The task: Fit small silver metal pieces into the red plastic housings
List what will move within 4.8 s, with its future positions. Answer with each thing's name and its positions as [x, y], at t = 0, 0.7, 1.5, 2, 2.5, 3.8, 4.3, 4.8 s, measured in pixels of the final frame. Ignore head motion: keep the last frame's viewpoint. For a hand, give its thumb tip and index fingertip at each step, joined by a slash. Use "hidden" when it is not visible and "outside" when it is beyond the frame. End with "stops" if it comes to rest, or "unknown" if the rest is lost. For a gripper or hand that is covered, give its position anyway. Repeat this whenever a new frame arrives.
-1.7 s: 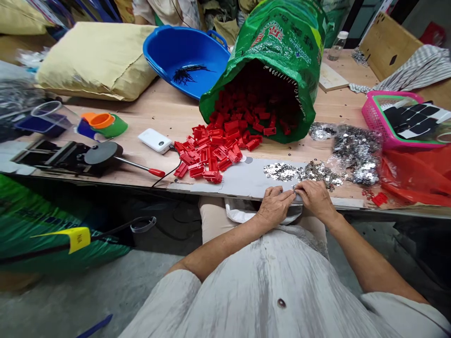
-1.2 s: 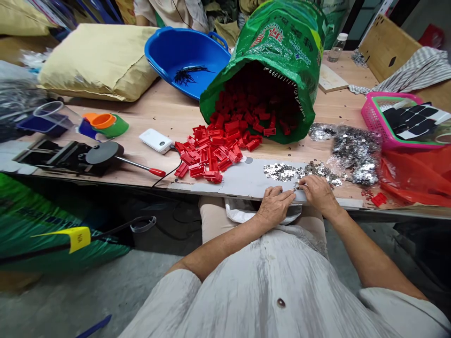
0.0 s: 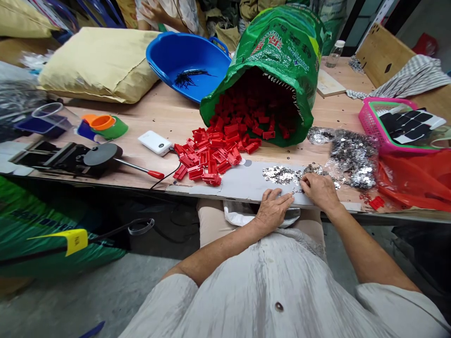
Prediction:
right hand: [304, 181]/[303, 183] [307, 176]/[305, 175] [303, 176]/[301, 175] [306, 174]/[305, 174] [305, 173]/[303, 171] [308, 172]/[306, 171] [315, 185]/[314, 186] [318, 184]/[318, 185]

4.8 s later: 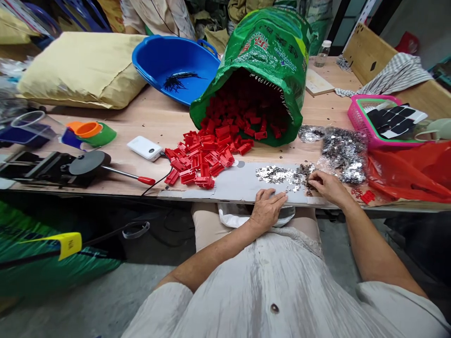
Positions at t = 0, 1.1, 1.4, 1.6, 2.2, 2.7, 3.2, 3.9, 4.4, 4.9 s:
right hand: [310, 181]/[310, 183] [308, 191]/[306, 188] [310, 195]/[309, 193] [313, 194]/[310, 194] [321, 190]/[318, 190] [319, 189]/[316, 188] [320, 186]/[317, 185] [330, 186]/[330, 187] [321, 187]/[320, 186] [323, 187]/[323, 186]

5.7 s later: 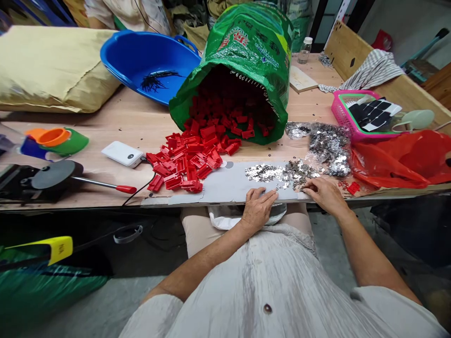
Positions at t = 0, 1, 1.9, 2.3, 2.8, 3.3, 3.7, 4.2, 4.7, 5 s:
right hand: [305, 189]/[306, 189] [304, 187]/[304, 188] [304, 178]/[302, 177] [303, 178]/[299, 177] [302, 178]/[299, 177] [304, 177]/[300, 176] [306, 176]/[303, 175] [300, 178]/[299, 179] [307, 180]/[304, 180] [311, 180]/[308, 179]

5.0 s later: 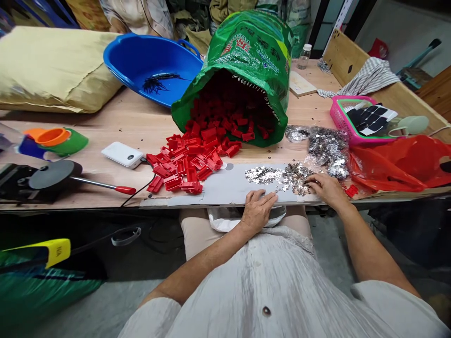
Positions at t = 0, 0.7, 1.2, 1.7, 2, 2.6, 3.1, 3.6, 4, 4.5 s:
right hand: [310, 183]/[307, 182] [308, 183]/[307, 183] [309, 184]/[305, 183] [310, 182]/[307, 182] [313, 180]/[310, 181] [319, 188]/[315, 186] [318, 187]/[315, 185] [317, 187]/[315, 185] [319, 185]/[319, 185] [325, 187]/[321, 183]

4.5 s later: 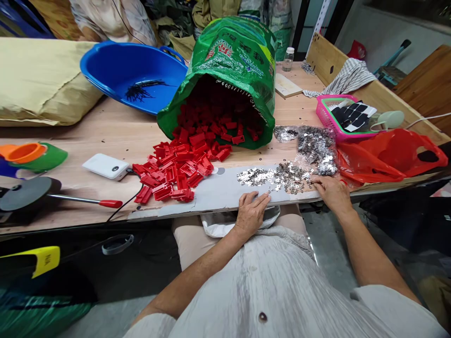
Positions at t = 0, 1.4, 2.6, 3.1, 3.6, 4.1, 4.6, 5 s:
small yellow-handled tool: hidden hidden hidden hidden hidden hidden [254, 203] [298, 181]
left hand: [263, 207]/[272, 198] [263, 207]/[272, 198] [264, 208]/[271, 199] [264, 209]/[271, 199] [265, 210]/[270, 199] [238, 200]/[243, 183] [190, 203]/[194, 187] [180, 200]/[185, 189]
right hand: [316, 184]/[312, 181] [303, 182]/[301, 181] [285, 191]/[284, 193] [282, 187]/[281, 187] [280, 185]/[280, 186] [243, 214]/[239, 209] [252, 208]/[252, 202] [289, 184]/[289, 184]

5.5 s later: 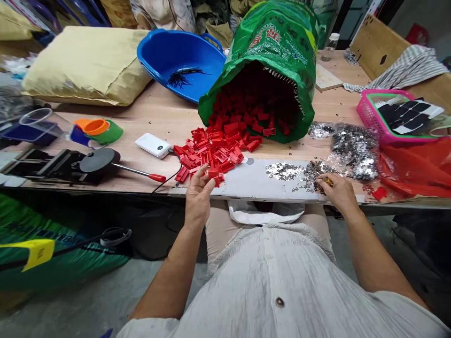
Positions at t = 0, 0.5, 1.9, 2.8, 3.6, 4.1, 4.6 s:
red plastic housing: [205, 177] [258, 197] [280, 212] [284, 207] [282, 199] [279, 200] [279, 205]
small yellow-handled tool: [328, 181] [331, 187] [319, 182] [301, 191] [306, 190] [303, 194] [295, 194]
left hand: [215, 179]/[208, 166] [256, 196]/[256, 186] [284, 202]/[282, 202] [288, 196]/[291, 203] [280, 195]/[283, 187] [275, 192]/[282, 192] [274, 193]/[283, 199]
right hand: [319, 179]/[318, 179] [322, 185]/[320, 184] [308, 181]/[309, 182] [292, 194]/[292, 194] [297, 192]/[297, 192] [294, 196]/[292, 194] [288, 196]/[285, 194]

